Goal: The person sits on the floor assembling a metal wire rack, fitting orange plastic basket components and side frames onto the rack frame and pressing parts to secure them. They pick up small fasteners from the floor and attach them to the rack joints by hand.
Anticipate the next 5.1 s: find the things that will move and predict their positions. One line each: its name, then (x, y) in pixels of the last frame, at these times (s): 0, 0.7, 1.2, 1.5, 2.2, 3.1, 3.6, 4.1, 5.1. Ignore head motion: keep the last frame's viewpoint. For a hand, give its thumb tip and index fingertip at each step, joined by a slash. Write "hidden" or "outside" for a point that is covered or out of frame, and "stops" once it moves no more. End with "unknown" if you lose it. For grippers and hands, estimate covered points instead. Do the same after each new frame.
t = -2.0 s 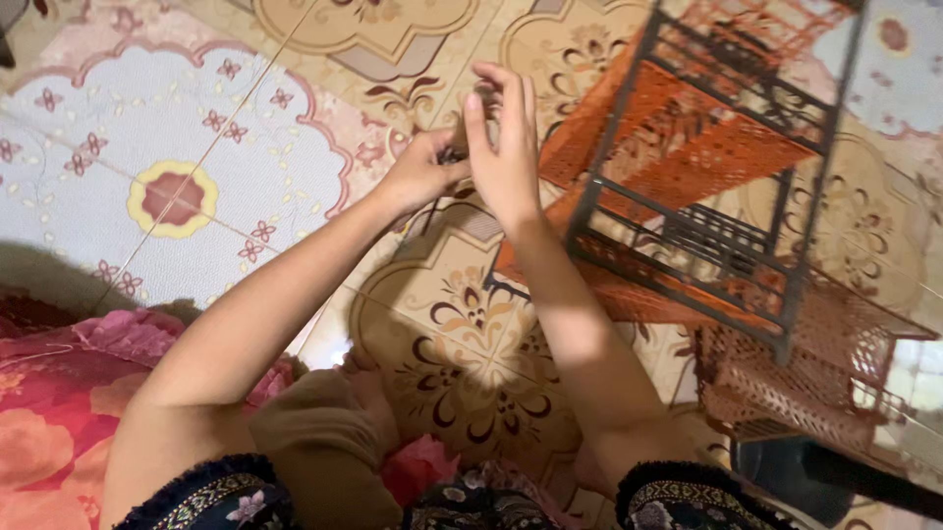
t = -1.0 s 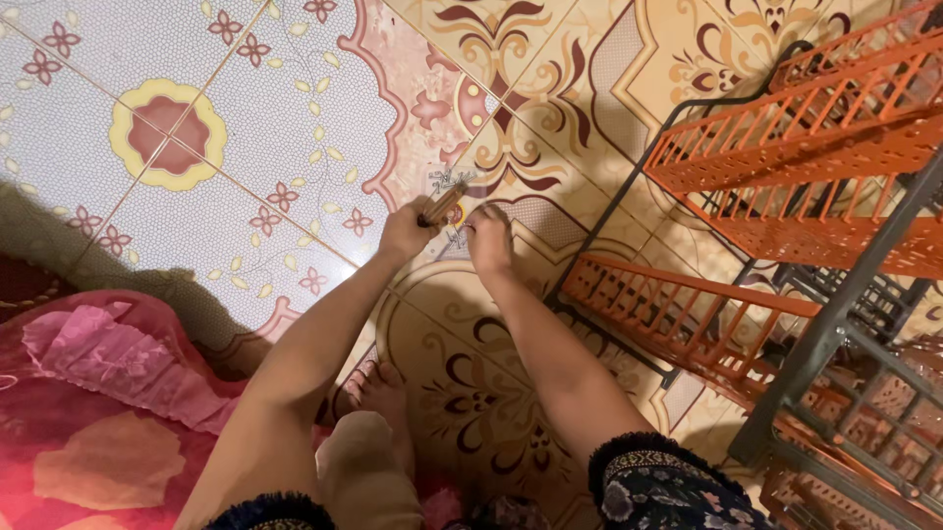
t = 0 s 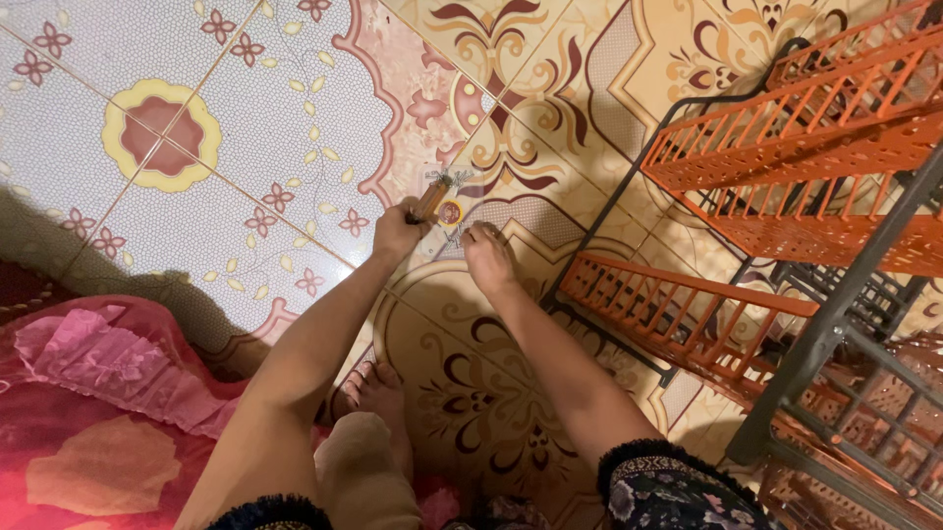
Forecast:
screwdriver with amber handle: (426, 205) (453, 188) (738, 309) (850, 431) (736, 416) (834, 413) (805, 379) (842, 394) (806, 475)
black rack with orange baskets: (788, 228) (788, 228) (788, 228) (788, 228) (830, 214) (827, 240) (812, 214) (833, 221) (841, 295)
small metal screw: hidden (465, 241) (754, 435) (923, 451) (893, 409) (850, 441) hidden hidden (838, 450)
left hand: (441, 218)/(429, 210) (479, 211)/(481, 210) (733, 337)/(778, 311) (813, 427)/(856, 415) (715, 412)/(759, 396) (831, 433)/(830, 411) (772, 384)/(791, 370) (838, 410)/(830, 391) (812, 498)/(807, 469)
right hand: (464, 238)/(457, 230) (456, 240)/(459, 234) (746, 442)/(753, 438) (920, 447)/(932, 445) (884, 405)/(884, 399) (848, 435)/(848, 424) (810, 398)/(838, 389) (826, 396)/(867, 397) (842, 449)/(851, 453)

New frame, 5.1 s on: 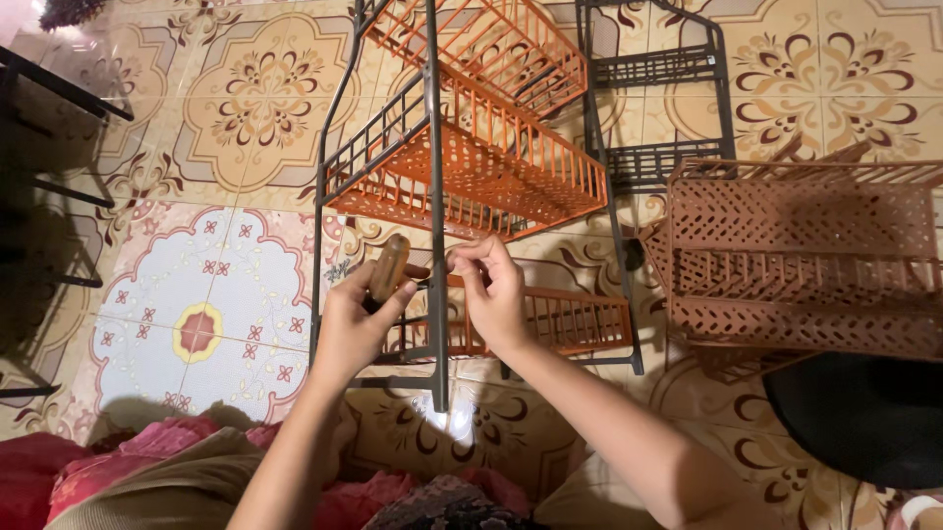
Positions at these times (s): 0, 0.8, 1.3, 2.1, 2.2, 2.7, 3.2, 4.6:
screwdriver with amber handle: (383, 277) (371, 268) (365, 256) (370, 259) (371, 260) (368, 265) (376, 260) (392, 258)
black rack with orange baskets: (471, 184) (466, 180) (465, 180) (466, 178) (466, 179) (465, 180) (461, 179) (442, 174)
small metal screw: (449, 261) (426, 256) (420, 257) (412, 256) (413, 257) (412, 260) (418, 257) (454, 242)
left hand: (410, 289)/(410, 278) (394, 285)/(384, 278) (390, 285)/(391, 279) (377, 283)/(380, 278) (376, 285)/(374, 283) (378, 292)/(380, 287) (392, 287)/(396, 282) (414, 277)/(411, 276)
right hand: (457, 259)/(461, 258) (434, 258)/(437, 260) (428, 256)/(432, 258) (420, 260)/(425, 260) (421, 261)/(426, 260) (421, 262)/(424, 263) (427, 257)/(432, 259) (459, 241)/(461, 239)

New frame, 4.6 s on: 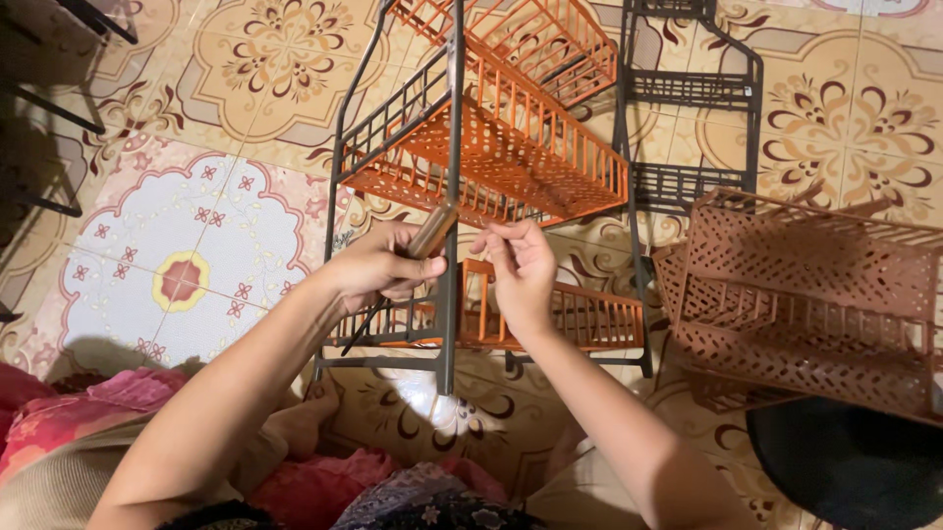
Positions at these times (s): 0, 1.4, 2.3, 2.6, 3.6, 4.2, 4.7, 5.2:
screwdriver with amber handle: (423, 243) (442, 239) (539, 257) (549, 264) (409, 321) (428, 322) (437, 316) (447, 313)
black rack with orange baskets: (486, 165) (486, 172) (501, 171) (508, 179) (487, 189) (496, 181) (499, 183) (504, 178)
left hand: (443, 266)/(438, 264) (458, 271)/(450, 268) (539, 290)/(527, 272) (556, 297)/(540, 276) (442, 307)/(429, 323) (467, 297)/(427, 299) (474, 299)/(444, 301) (477, 299)/(441, 293)
right hand: (489, 235)/(492, 234) (492, 230)/(495, 231) (546, 261)/(548, 248) (558, 254)/(557, 245) (567, 291)/(561, 288) (561, 293)/(542, 288) (562, 299)/(546, 292) (561, 303)/(541, 301)

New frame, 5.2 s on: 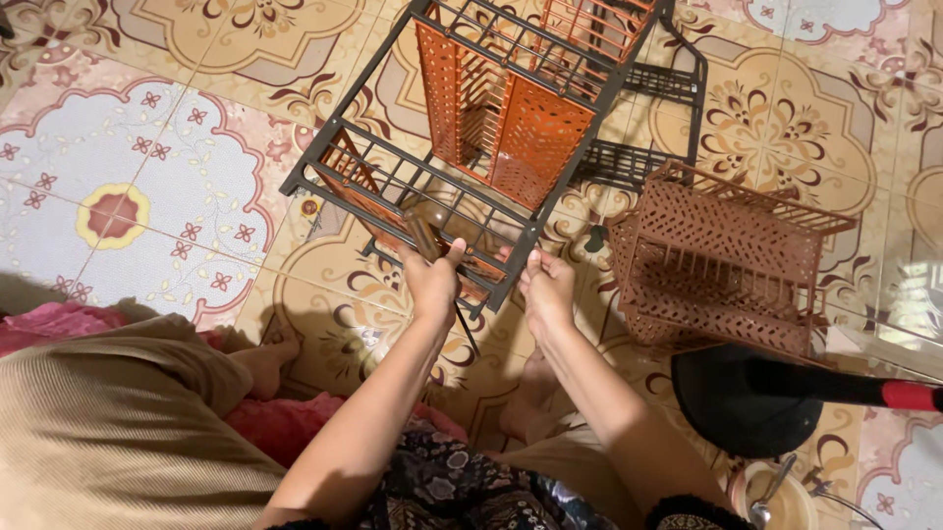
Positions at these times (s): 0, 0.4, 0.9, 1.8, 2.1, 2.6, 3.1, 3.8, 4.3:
screwdriver with amber handle: (430, 250) (435, 245) (406, 249) (428, 237) (423, 237) (413, 238) (430, 241) (436, 233) (403, 237)
black rack with orange baskets: (494, 125) (498, 122) (489, 115) (490, 106) (488, 102) (487, 113) (490, 113) (492, 100) (492, 102)
left hand: (460, 238)/(425, 232) (460, 236)/(427, 232) (434, 221)/(413, 231) (455, 221)/(424, 211) (451, 220)/(418, 212) (447, 216)/(414, 219) (461, 219)/(429, 224) (461, 219)/(424, 211) (428, 219)/(407, 231)
right hand: (534, 250)/(514, 249) (532, 252)/(516, 251) (508, 207)/(511, 205) (469, 203)/(467, 195) (471, 190)/(470, 184) (544, 213)/(544, 213) (487, 241)/(492, 237) (486, 239)/(491, 236) (491, 234)/(498, 233)

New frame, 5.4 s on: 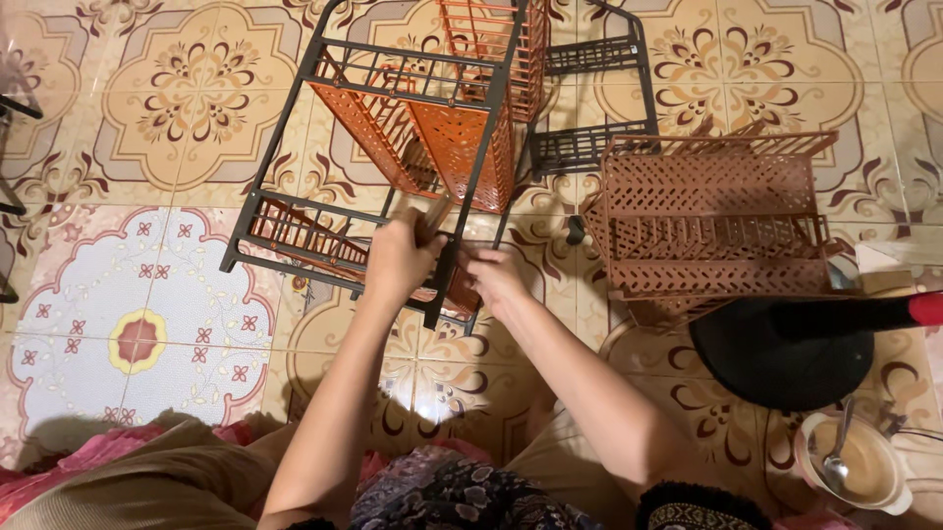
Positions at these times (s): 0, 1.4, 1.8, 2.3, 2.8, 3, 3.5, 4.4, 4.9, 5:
screwdriver with amber handle: (427, 227) (430, 251) (428, 251) (421, 240) (428, 235) (428, 235) (423, 235) (446, 255) stops
left hand: (446, 237)/(422, 231) (450, 266)/(429, 236) (449, 262)/(427, 233) (440, 251)/(431, 223) (434, 253)/(427, 226) (436, 251)/(425, 230) (437, 249)/(425, 233) (465, 275)/(436, 248) stops

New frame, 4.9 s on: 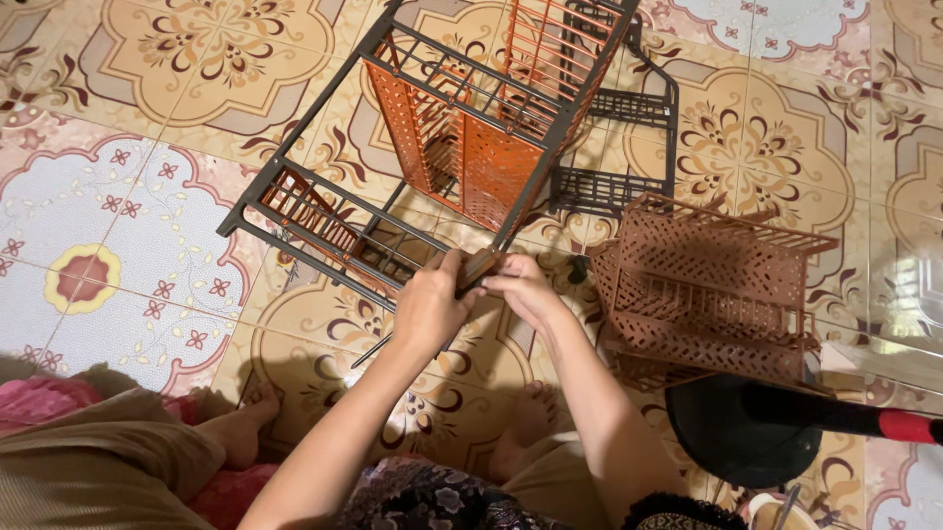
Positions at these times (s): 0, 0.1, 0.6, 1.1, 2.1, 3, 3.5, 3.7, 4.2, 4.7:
screwdriver with amber handle: (467, 275) (466, 274) (467, 274) (470, 274) (475, 234) (477, 223) (485, 244) (490, 256) hidden hidden
left hand: (484, 294)/(458, 265) (482, 294)/(457, 266) (478, 294)/(457, 265) (477, 292)/(463, 261) (498, 253)/(490, 178) (492, 239)/(497, 169) (512, 242)/(516, 200) (477, 245)/(507, 211) (468, 232)/(462, 217) (494, 253)/(479, 250)
right hand: (485, 282)/(479, 269) (485, 281)/(478, 268) (483, 286)/(476, 251) (482, 284)/(479, 247) (477, 260)/(475, 251) (475, 261)/(477, 258) (477, 262)/(473, 252) (476, 262)/(473, 257) (475, 262)/(471, 259) (477, 266)/(472, 236)

